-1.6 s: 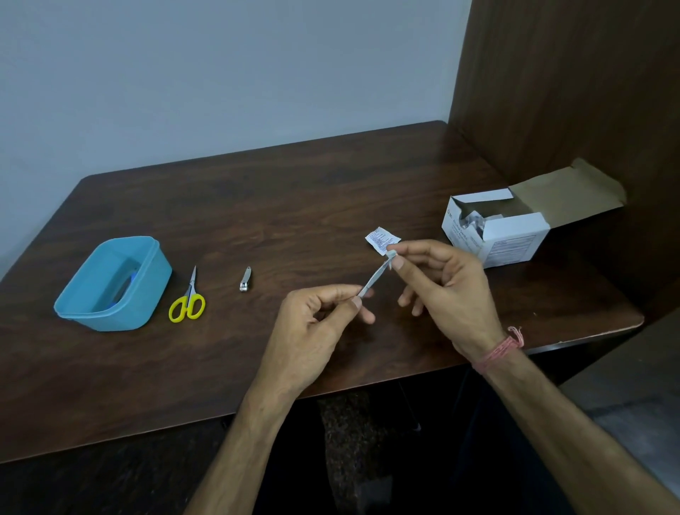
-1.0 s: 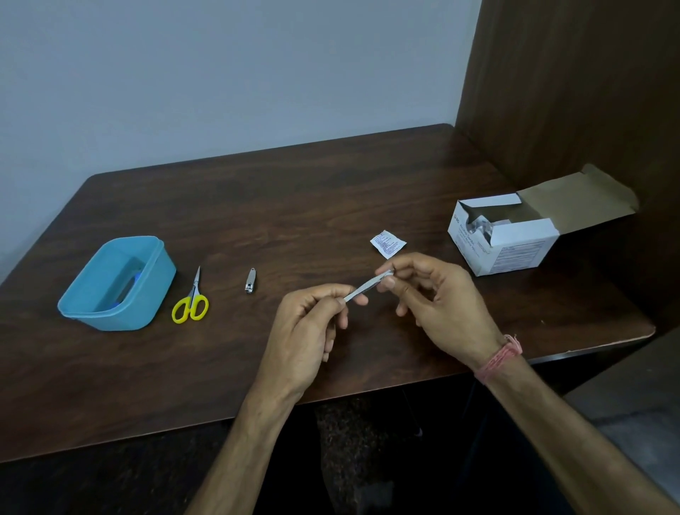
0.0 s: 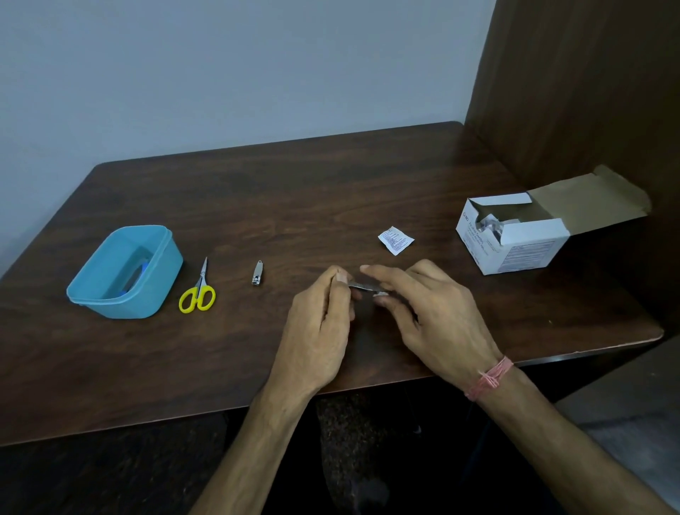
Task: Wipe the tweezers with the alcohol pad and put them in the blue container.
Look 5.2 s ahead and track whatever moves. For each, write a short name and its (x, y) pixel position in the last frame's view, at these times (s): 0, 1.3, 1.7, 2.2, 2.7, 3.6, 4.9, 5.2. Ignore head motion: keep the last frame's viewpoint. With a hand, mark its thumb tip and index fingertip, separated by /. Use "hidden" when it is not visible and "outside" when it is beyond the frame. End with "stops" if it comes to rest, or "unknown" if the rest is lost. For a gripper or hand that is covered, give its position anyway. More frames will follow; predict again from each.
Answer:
metal tweezers: (365, 288) (373, 268) (375, 271) (385, 281) (377, 284) (371, 272) (371, 281) (384, 271)
small white alcohol pad: (380, 294) (398, 261) (399, 260) (388, 278) (385, 288) (380, 282) (372, 282) (411, 255)
left hand: (339, 274)/(350, 304) (334, 269)/(363, 278) (339, 268)/(365, 280) (348, 273)/(370, 293) (344, 269)/(361, 303) (349, 278)/(364, 276) (360, 282)/(374, 279) (355, 280)/(365, 275)
right hand: (382, 295)/(368, 263) (409, 268)/(409, 257) (410, 267)/(409, 253) (389, 287)/(393, 271) (378, 293)/(390, 287) (384, 286)/(388, 274) (381, 285)/(382, 280) (415, 256)/(420, 256)

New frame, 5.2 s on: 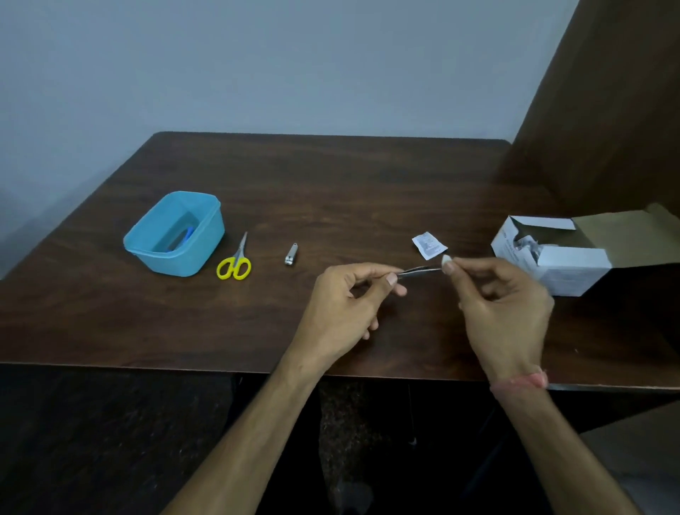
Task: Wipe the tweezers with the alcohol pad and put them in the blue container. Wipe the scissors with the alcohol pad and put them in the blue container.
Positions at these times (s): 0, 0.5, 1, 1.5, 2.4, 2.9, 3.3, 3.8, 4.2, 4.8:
metal tweezers: (416, 272) (206, 193) (188, 225) (196, 230) (175, 238) stops
small white alcohol pad: (446, 260) (421, 263) (350, 277) (346, 278) (351, 278) (321, 309) (344, 328) (385, 332) (366, 296) (386, 275)
yellow-handled scissors: (238, 258) (238, 258) (238, 258) (238, 258) (243, 280) (251, 311) (345, 284) (384, 282) (355, 267) (368, 276)
left hand: (386, 275)/(397, 273) (198, 199)/(190, 201) (153, 227)/(160, 223) (188, 231)/(172, 229) (248, 282)/(234, 283) (260, 320)/(238, 312) (347, 303)/(337, 297) (361, 274)/(369, 286) (365, 266)/(365, 255) (372, 282)/(369, 275)
right hand: (450, 262)/(455, 263) (427, 254)/(433, 258) (348, 279)/(355, 280) (345, 280)/(352, 278) (351, 276)/(359, 278) (325, 311)/(331, 309) (348, 326)/(351, 324) (391, 329)/(393, 331) (373, 297)/(376, 298) (393, 282)/(396, 277)

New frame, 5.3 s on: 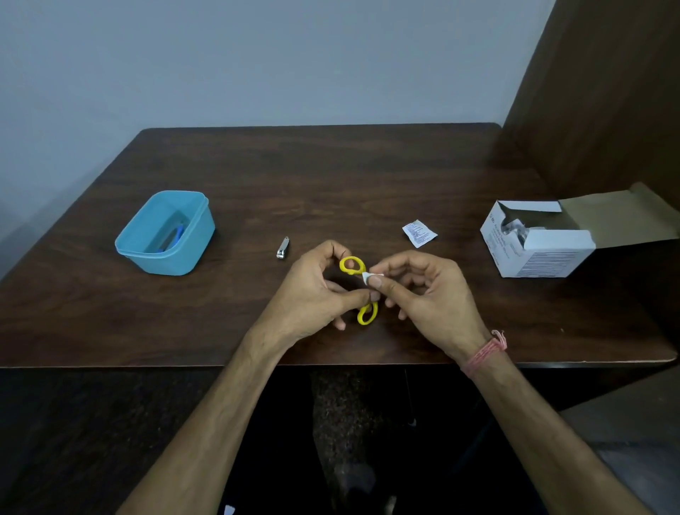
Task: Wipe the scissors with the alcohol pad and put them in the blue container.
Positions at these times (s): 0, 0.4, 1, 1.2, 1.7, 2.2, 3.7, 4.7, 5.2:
small white alcohol pad: (369, 277) (383, 260) (376, 269) (375, 270) (375, 264) (376, 265) (373, 268) (380, 263) (387, 257)
yellow-handled scissors: (364, 287) (357, 269) (369, 281) stops
left hand: (375, 294)/(352, 271) (359, 276)/(339, 246) (375, 289)/(362, 286) (372, 283)/(364, 283) (370, 280)/(362, 293) (374, 281)/(380, 287) (376, 281)/(375, 293) (377, 281)/(377, 288) (377, 278)/(368, 295)
right hand: (375, 282)/(377, 276) (390, 267)/(394, 263) (383, 273)/(387, 269) (382, 273)/(385, 270) (381, 269)/(391, 272) (379, 268)/(391, 274) (379, 272)/(387, 276) (384, 266)/(393, 272) (393, 262)/(401, 266)

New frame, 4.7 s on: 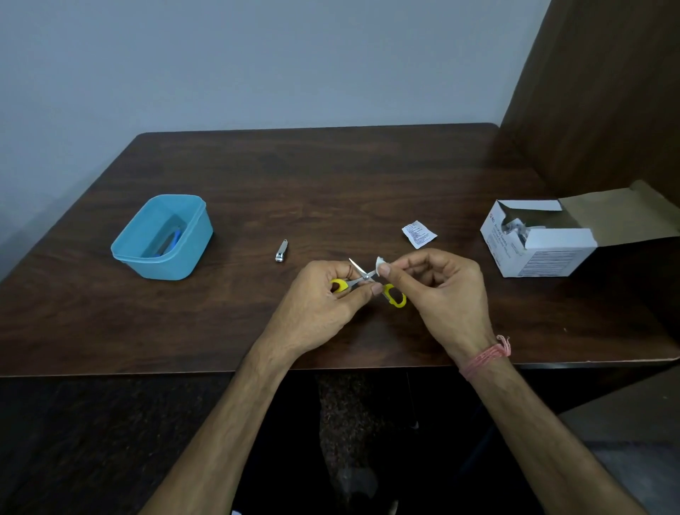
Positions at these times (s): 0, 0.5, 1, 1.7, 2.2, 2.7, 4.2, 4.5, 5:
small white alcohol pad: (380, 264) (387, 258) (353, 270) (352, 266) (351, 270) (353, 274) (353, 276) (353, 273) (355, 269)
yellow-handled scissors: (367, 280) (367, 279) (354, 283) (354, 284) (351, 283) (354, 285) (351, 287) (354, 284) (352, 280)
left hand: (377, 283)/(378, 290) (378, 280)/(368, 297) (365, 286)/(365, 302) (370, 285)/(382, 287) (366, 285)/(370, 298) (369, 285)/(373, 299) (365, 291)/(346, 311) (366, 284)/(350, 308) (344, 256)/(341, 298)
right hand: (384, 267)/(394, 274) (393, 264)/(401, 268) (364, 276)/(363, 268) (360, 272)/(358, 266) (359, 272)/(358, 268) (364, 279)/(361, 275) stops

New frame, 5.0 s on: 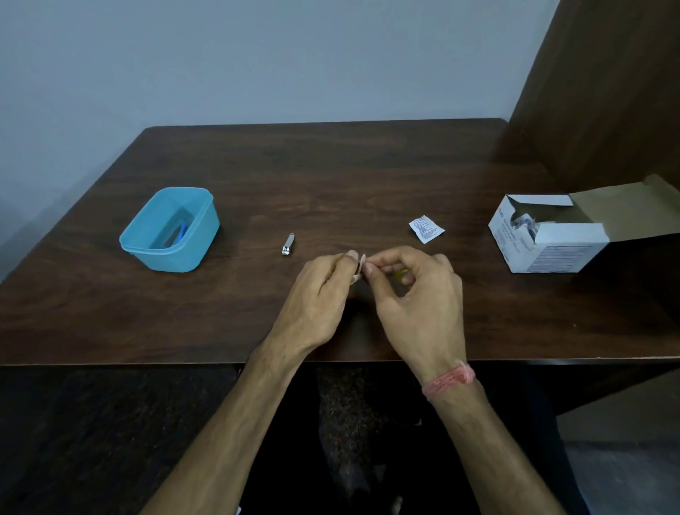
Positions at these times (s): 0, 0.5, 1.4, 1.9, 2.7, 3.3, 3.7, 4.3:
small white alcohol pad: (362, 262) (365, 263) (374, 260) (361, 255) (383, 258) (374, 258) (372, 259) (385, 261)
yellow-handled scissors: (359, 274) (365, 266) (355, 253) (357, 255) (357, 252) (351, 251) (362, 259) (363, 258)
left hand: (351, 250)/(348, 291) (349, 244)/(348, 290) (339, 232)/(348, 276) (343, 232)/(351, 277) (338, 234)/(342, 278) (333, 231)/(341, 275) (347, 238)/(352, 282) (347, 238)/(350, 282)
right hand: (370, 268)/(370, 271) (369, 269)/(373, 270) (381, 263)/(384, 262) (371, 261)/(370, 258) (398, 261)/(395, 258) (386, 258)/(383, 257) (388, 260)/(381, 259) (401, 255)/(393, 253)

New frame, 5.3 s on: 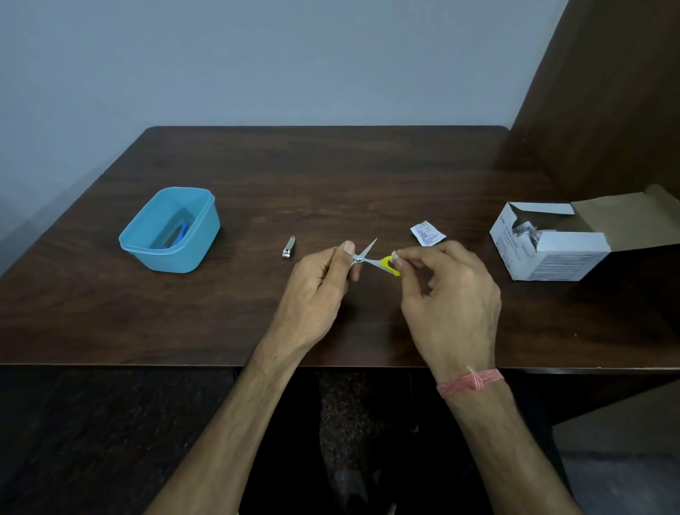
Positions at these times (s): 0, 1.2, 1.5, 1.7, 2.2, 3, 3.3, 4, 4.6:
small white alcohol pad: (394, 257) (391, 254) (393, 249) (391, 248) (370, 254) (370, 260) (365, 257) (369, 266) (369, 261)
yellow-handled scissors: (362, 259) (343, 253) stops
left hand: (345, 242)/(350, 284) (354, 245)/(368, 273) (358, 246)/(369, 274) (356, 245)/(368, 272) (350, 242)/(361, 276) stops
right hand: (400, 259)/(399, 254) (394, 257)/(396, 263) (394, 257)/(391, 257) (390, 254)/(392, 252) (388, 263)/(380, 252) (391, 264)/(384, 257) (395, 258)/(378, 253) (395, 265)/(382, 261) (395, 260)/(383, 258)

